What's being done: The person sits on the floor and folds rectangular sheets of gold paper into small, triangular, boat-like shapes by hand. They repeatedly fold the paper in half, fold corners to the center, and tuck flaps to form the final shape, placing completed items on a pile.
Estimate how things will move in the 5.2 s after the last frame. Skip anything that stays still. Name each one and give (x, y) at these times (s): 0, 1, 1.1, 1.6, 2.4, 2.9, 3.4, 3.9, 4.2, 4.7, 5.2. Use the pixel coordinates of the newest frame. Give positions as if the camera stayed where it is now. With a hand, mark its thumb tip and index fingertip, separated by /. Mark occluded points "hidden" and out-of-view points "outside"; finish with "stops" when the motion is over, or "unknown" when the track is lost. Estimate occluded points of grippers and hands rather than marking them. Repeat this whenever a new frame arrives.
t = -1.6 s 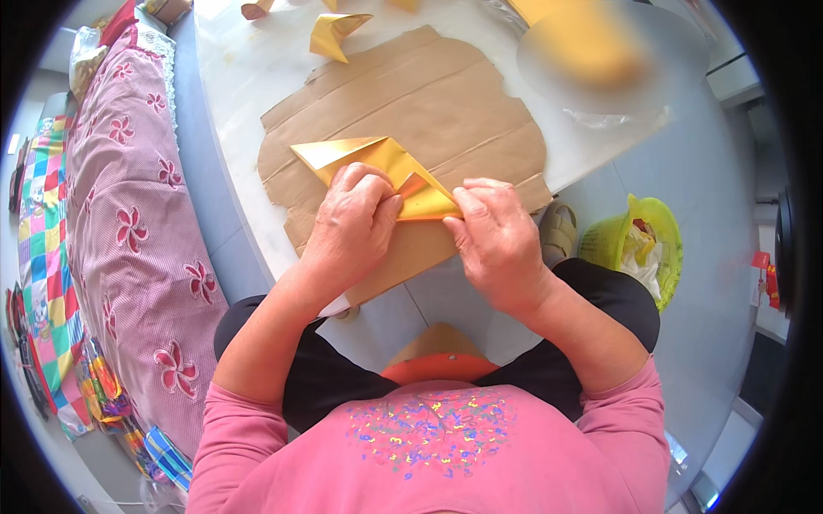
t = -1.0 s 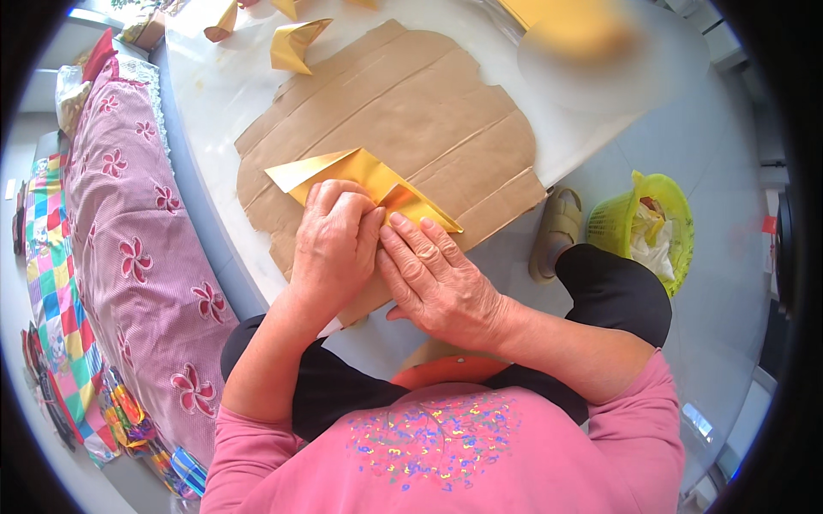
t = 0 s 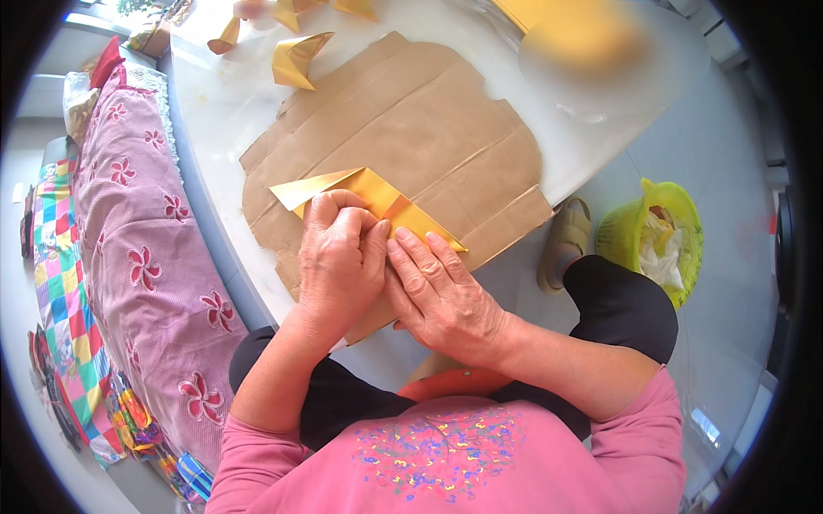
left hand: (382, 226)/(373, 230) (378, 224)/(368, 229) (379, 224)/(367, 229) (378, 221)/(366, 228) (377, 224)/(367, 229) (378, 225)/(370, 231) (378, 225)/(372, 230) (382, 230)/(389, 213) (384, 239)/(402, 207) (384, 238)/(398, 198) (378, 234)/(399, 196)
right hand: (405, 310)/(392, 263) (405, 305)/(393, 261) (407, 303)/(392, 260) (408, 305)/(393, 260) (420, 295)/(406, 264) (424, 295)/(406, 265) (425, 294)/(406, 263) (425, 295)/(405, 264) (425, 296)/(405, 264) (427, 294)/(408, 258) (469, 289)/(476, 254)

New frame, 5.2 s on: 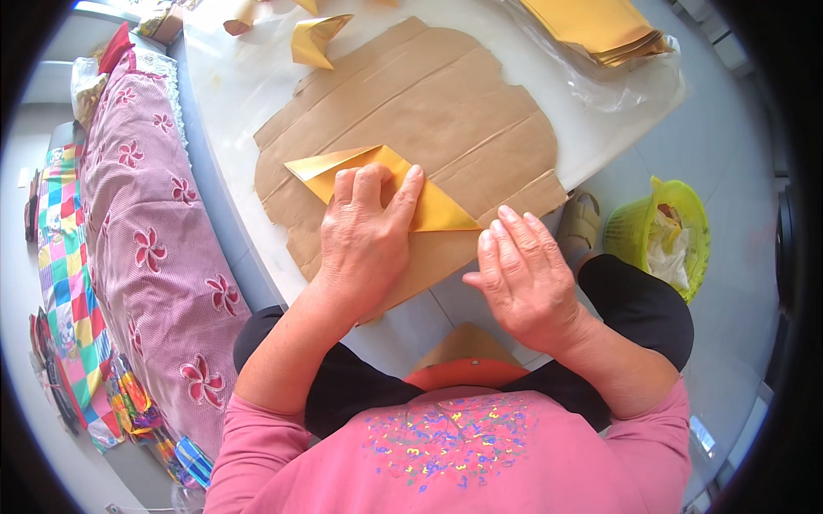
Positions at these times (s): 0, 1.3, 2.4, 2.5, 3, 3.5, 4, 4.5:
folded gold paper sheet: (392, 188) (373, 190) (379, 186) (380, 188) (374, 187) (377, 191) (387, 187) (380, 200)
left hand: (393, 212)/(415, 175) (367, 268)/(366, 222) (428, 276)/(396, 228) (428, 276)/(395, 227) (414, 273)/(379, 228) (330, 144)/(318, 145) (351, 166)/(342, 151) (350, 226)/(343, 222)
right hand: (483, 271)/(492, 234) (418, 277)/(417, 201) (484, 283)/(483, 211) (489, 273)/(492, 209) (452, 205)/(445, 200) (453, 204)/(446, 199) (442, 199)/(441, 187) (448, 197)/(423, 167)

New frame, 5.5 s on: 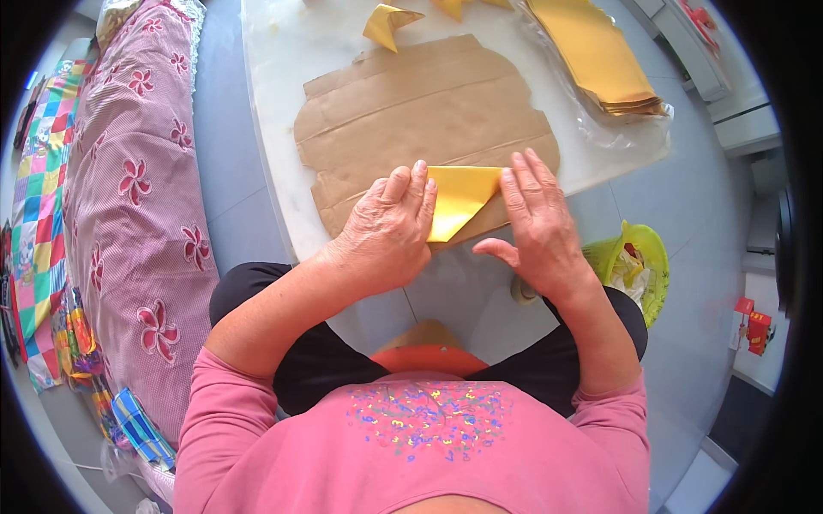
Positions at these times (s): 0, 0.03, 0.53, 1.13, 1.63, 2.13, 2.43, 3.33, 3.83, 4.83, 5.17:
folded gold paper sheet: (447, 198) (447, 198) (438, 188) (430, 190) (428, 192) (430, 193) (428, 192) (439, 190) (441, 190) (447, 187) (454, 234)
left hand: (415, 238)/(424, 179) (416, 238)/(425, 179) (410, 221)/(408, 207) (406, 184)/(396, 181) (399, 182)/(395, 181) (397, 181)/(395, 178) (397, 181)/(395, 178) (408, 201)/(427, 177) (437, 243)/(427, 171) (442, 268)/(432, 164) (431, 259)/(447, 211)
right hand: (484, 245)/(502, 177) (481, 245)/(498, 177) (469, 225)/(468, 207) (464, 197)/(477, 199) (465, 199)/(481, 203) (467, 200)/(483, 204) (465, 202)/(482, 204) (464, 198)/(480, 201) (471, 203)/(487, 198) (475, 244)/(505, 186) (495, 188)/(509, 168)

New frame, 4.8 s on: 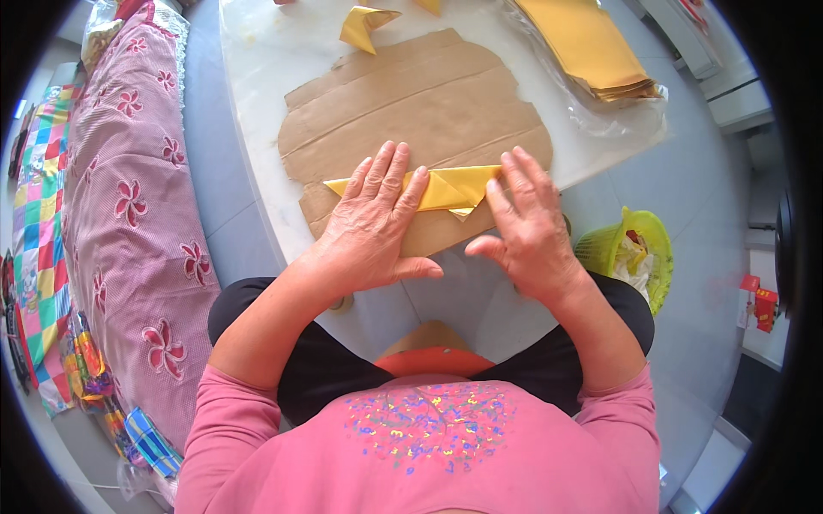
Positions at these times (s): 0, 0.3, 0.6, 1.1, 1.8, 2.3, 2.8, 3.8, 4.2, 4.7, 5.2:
folded gold paper sheet: (437, 189) (448, 236) (455, 250) (466, 178) (451, 163) (465, 166) (465, 168) (460, 117) (469, 116) (468, 122) (468, 124)
left hand: (438, 272)/(420, 166) (427, 263)/(439, 213) (423, 247)/(453, 226) (432, 193)/(444, 147) (436, 192)/(435, 196) (432, 212)/(459, 160) (433, 214)/(448, 205) (446, 183)/(452, 174) (447, 189)/(454, 179) (446, 180)/(422, 136) (441, 185)/(412, 130)
right hand: (470, 246)/(497, 184) (486, 188)/(499, 165) (457, 201)/(460, 209) (488, 159)/(477, 169) (466, 160)/(462, 170) (480, 147)/(481, 164) (481, 151)/(479, 164) (503, 161)/(489, 156) (497, 157)/(491, 170) (478, 153)/(481, 163) (472, 159)/(485, 165)

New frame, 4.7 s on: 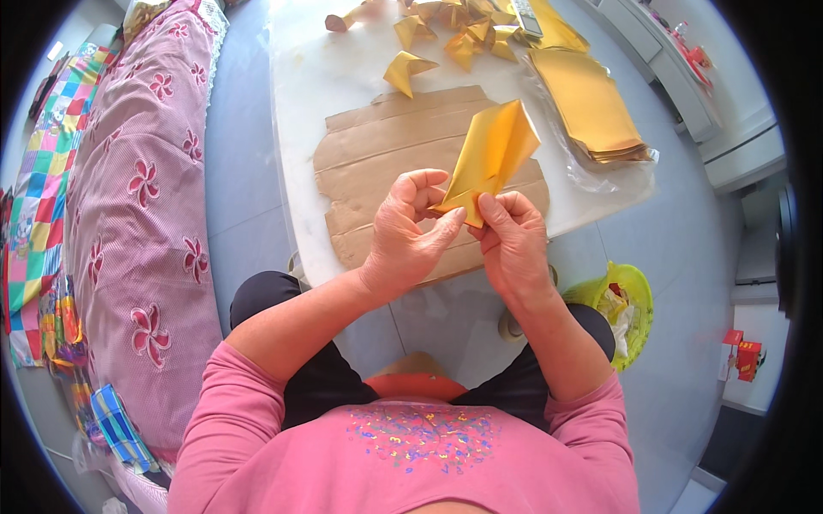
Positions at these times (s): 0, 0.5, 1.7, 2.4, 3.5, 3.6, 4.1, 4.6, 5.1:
folded gold paper sheet: (485, 170) (484, 171) (479, 174) (455, 189) (475, 187) stops
left hand: (460, 215)/(446, 176) (455, 219)/(438, 169) (452, 214)/(433, 180) (448, 215)/(454, 214) (453, 215)/(457, 203) (453, 216)/(457, 206) (436, 190)/(431, 199) (460, 214)/(465, 207) (459, 222)/(461, 212)
right hand: (489, 196)/(490, 205) (483, 200)/(493, 207) (479, 199)/(482, 207) (479, 199)/(468, 197) (472, 205)/(464, 200) (473, 207)/(465, 204) (472, 212)/(466, 207) stops

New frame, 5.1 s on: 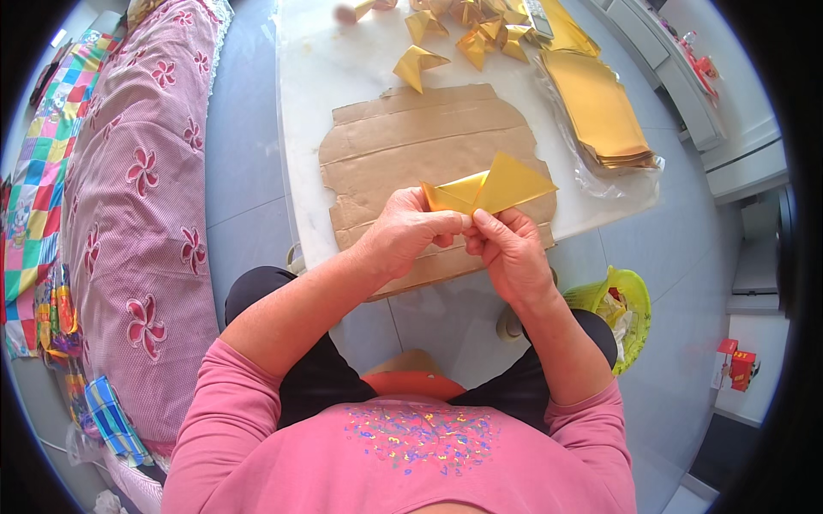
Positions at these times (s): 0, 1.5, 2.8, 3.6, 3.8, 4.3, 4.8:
folded gold paper sheet: (484, 190) (465, 231) (475, 213) (456, 220) (444, 201) (457, 218) (477, 219)
left hand: (468, 222)/(469, 212) (463, 216)/(470, 217) (464, 227)/(458, 228) (465, 215)/(471, 211) (451, 195)/(454, 191) (464, 215)/(467, 212) (463, 232)/(457, 233)
right hand: (483, 213)/(473, 213) (488, 233)/(487, 215) (493, 207)/(489, 218) (470, 224)/(466, 238) (460, 241)/(458, 254) (480, 223)/(474, 228) (493, 211)/(490, 220)

